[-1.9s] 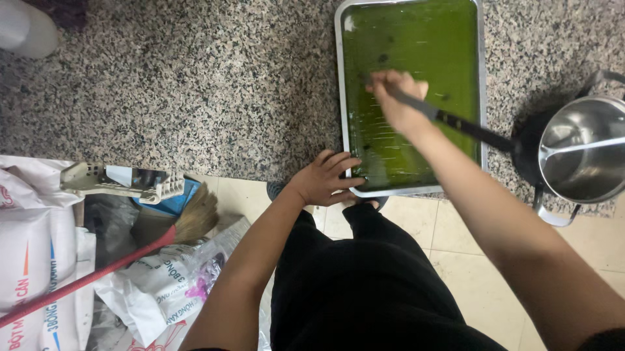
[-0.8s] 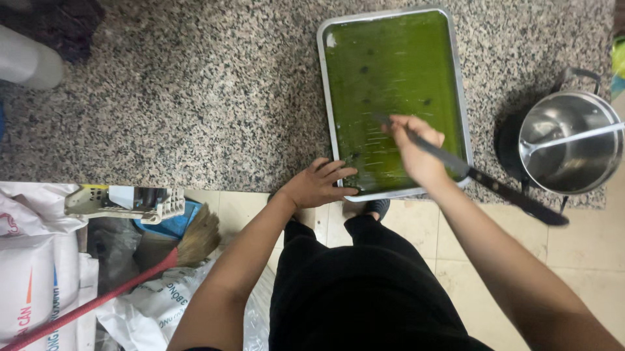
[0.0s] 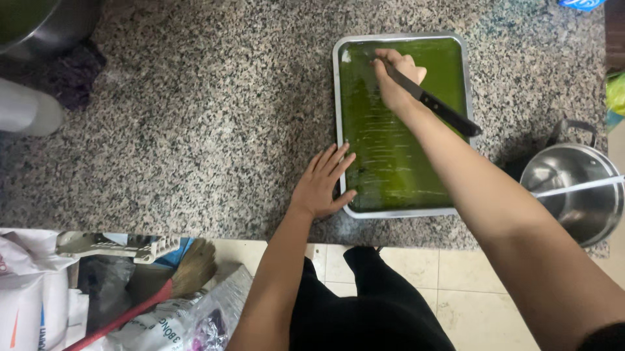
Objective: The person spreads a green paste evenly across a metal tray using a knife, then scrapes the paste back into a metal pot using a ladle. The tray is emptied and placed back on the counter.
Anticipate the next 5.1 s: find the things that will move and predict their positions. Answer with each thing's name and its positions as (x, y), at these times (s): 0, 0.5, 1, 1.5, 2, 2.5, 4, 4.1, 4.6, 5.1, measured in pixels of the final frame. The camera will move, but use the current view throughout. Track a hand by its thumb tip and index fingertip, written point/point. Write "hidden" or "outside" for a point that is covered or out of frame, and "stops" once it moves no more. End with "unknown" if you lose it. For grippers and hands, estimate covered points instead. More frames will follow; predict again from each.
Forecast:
long black-handled knife: (422, 96) (421, 114) (442, 250) (452, 150) (423, 109) (471, 261) (433, 76) (430, 76) (484, 262) (432, 81)
left hand: (355, 191)/(352, 153) (355, 199)/(354, 157) (357, 206)/(364, 173) (354, 209)/(363, 177) (355, 209)/(365, 173) (358, 209)/(365, 174) (354, 209)/(360, 173) (353, 211)/(360, 174) (356, 206)/(365, 169) (354, 208)/(360, 169)
right hand: (375, 60)/(377, 53) (370, 86)/(368, 82) (379, 203)/(374, 193) (398, 95)/(395, 92) (377, 78)/(375, 74) (393, 205)/(387, 200) (390, 47)/(388, 45) (386, 51)/(384, 49) (409, 187)/(402, 193) (392, 50)/(391, 57)

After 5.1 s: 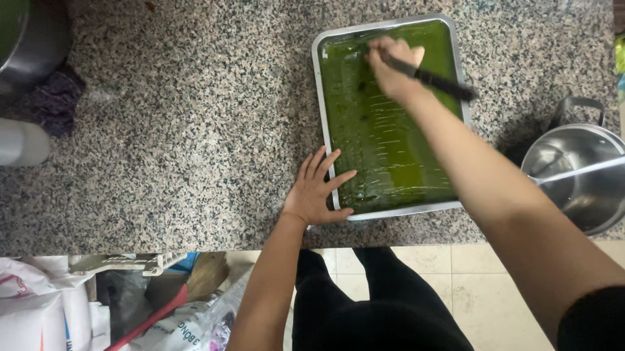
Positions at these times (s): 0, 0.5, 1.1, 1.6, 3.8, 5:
long black-handled knife: (418, 74) (484, 227) (452, 178) (457, 92) (485, 253) (479, 120)
right hand: (373, 48)/(373, 54) (401, 170)/(398, 171) (387, 130)/(386, 135) (398, 53)/(396, 55) (406, 198)/(402, 198) (424, 72)/(420, 79)

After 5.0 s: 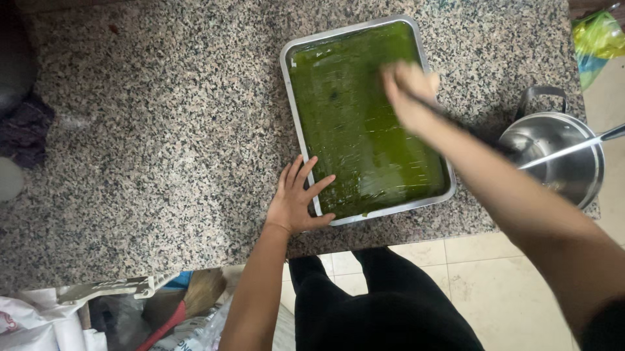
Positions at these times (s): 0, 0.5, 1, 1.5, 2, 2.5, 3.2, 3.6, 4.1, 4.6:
metal tray of green jelly: (367, 121) (367, 121) (367, 121) (367, 121) (364, 126) (355, 142) (352, 152) stops
long black-handled knife: (447, 117) (463, 247) (433, 58) (480, 268) (492, 235) (499, 248) (423, 96) (459, 263) (422, 164) (430, 163)
left hand: (334, 218)/(333, 176) (334, 216)/(333, 174) (331, 218)/(331, 176) (336, 219)/(334, 176) (318, 200)/(314, 162) (303, 197)/(293, 172) (350, 234)/(360, 220) (351, 229)/(359, 217) (349, 233)/(351, 227) (350, 233)/(352, 227)
right hand: (390, 74)/(388, 82) (387, 183)/(382, 179) (390, 34)/(388, 40) (397, 201)/(388, 203) (423, 177)/(418, 168) (428, 178)/(421, 171) (381, 70)/(380, 73) (387, 210)/(381, 209) (372, 134)/(371, 131) (386, 127)/(379, 132)

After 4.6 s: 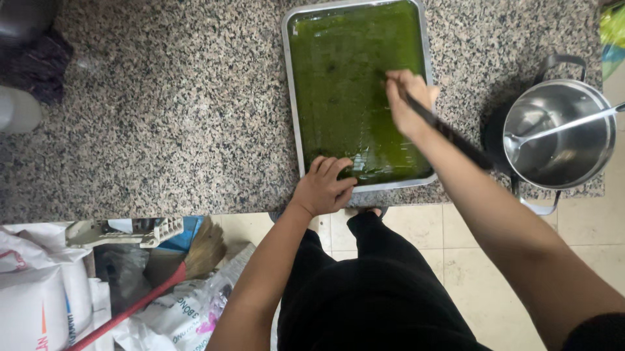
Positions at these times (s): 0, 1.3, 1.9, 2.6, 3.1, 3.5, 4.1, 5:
long black-handled knife: (436, 123) (448, 203) (447, 238) (455, 229) (437, 95) (469, 195) (460, 197) (452, 59)
left hand: (350, 190)/(352, 184) (349, 192)/(355, 180) (351, 186)/(356, 178) (352, 185)/(360, 166) (349, 185)/(359, 166) (351, 184)/(360, 167) (350, 183)/(359, 163) (354, 194)/(364, 184)
right hand: (394, 83)/(387, 90) (388, 148)/(384, 151) (384, 180)/(378, 177) (390, 169)/(384, 166) (391, 65)/(391, 65) (401, 148)/(395, 154) (399, 145)/(394, 145) (409, 23)/(406, 20)

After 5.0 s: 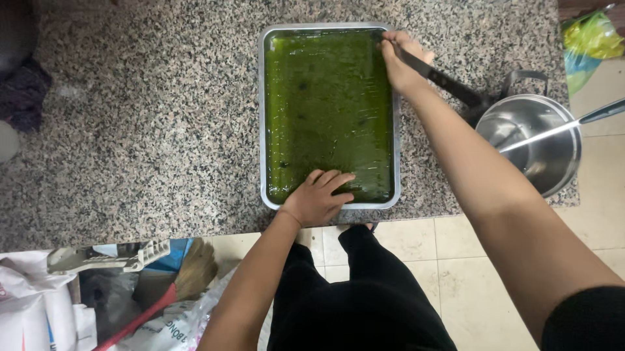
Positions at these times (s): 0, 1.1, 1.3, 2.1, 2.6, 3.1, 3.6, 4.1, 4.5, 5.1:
long black-handled knife: (431, 74) (429, 120) (446, 252) (459, 208) (452, 95) (470, 270) (443, 143) (453, 275) (453, 298) (453, 282)
left hand: (339, 208)/(349, 198) (348, 212)/(354, 202) (351, 212)/(355, 201) (352, 210)/(363, 198) (350, 211)/(365, 199) (351, 214)/(364, 200) (358, 213)/(374, 197) (365, 212)/(378, 198) stops
right hand: (387, 41)/(385, 38) (392, 80)/(391, 96) (385, 181)/(380, 185) (392, 153)/(386, 149) (402, 58)/(401, 71) (401, 203)/(399, 202) (393, 86)/(390, 87) (396, 188)/(392, 183) (398, 182)/(395, 174) (399, 156)/(395, 163)

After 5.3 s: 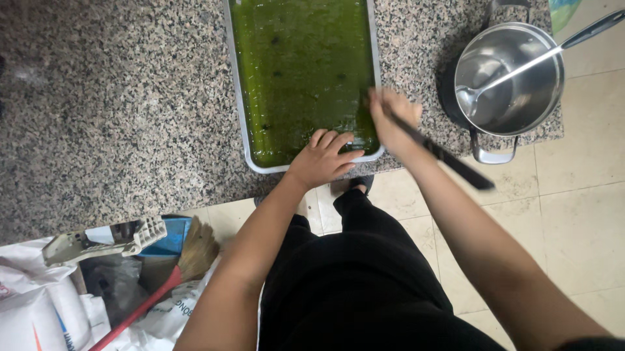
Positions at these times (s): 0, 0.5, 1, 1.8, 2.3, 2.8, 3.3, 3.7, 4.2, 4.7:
metal tray of green jelly: (304, 70) (304, 70) (304, 70) (304, 70) (304, 70) (304, 70) (304, 70) (304, 70) (229, 60) (300, 123)
long black-handled knife: (426, 143) (434, 149) (433, 175) (440, 177) (246, 181) (111, 130) outside stops
steel pot with two handles: (506, 80) (506, 80) (506, 80) (506, 80) (506, 80) (506, 80) (506, 80) (506, 80) (506, 80) (481, 58)
left hand: (352, 167)/(362, 154) (354, 166)/(352, 153) (355, 165)/(351, 150) (353, 166)/(350, 161) (271, 176)/(288, 167) (157, 154)/(124, 137) (233, 171)/(225, 154) (266, 157)/(268, 156) (241, 136)/(238, 141) (280, 192)/(276, 191)
right hand: (373, 100)/(373, 99) (382, 111)/(377, 111) (376, 134)/(372, 129) (380, 137)/(379, 129) (286, 134)/(274, 93) (275, 172)/(272, 158) (253, 169)/(250, 160) (294, 174)/(290, 166) (450, 158)/(464, 141) (463, 117)/(463, 108)

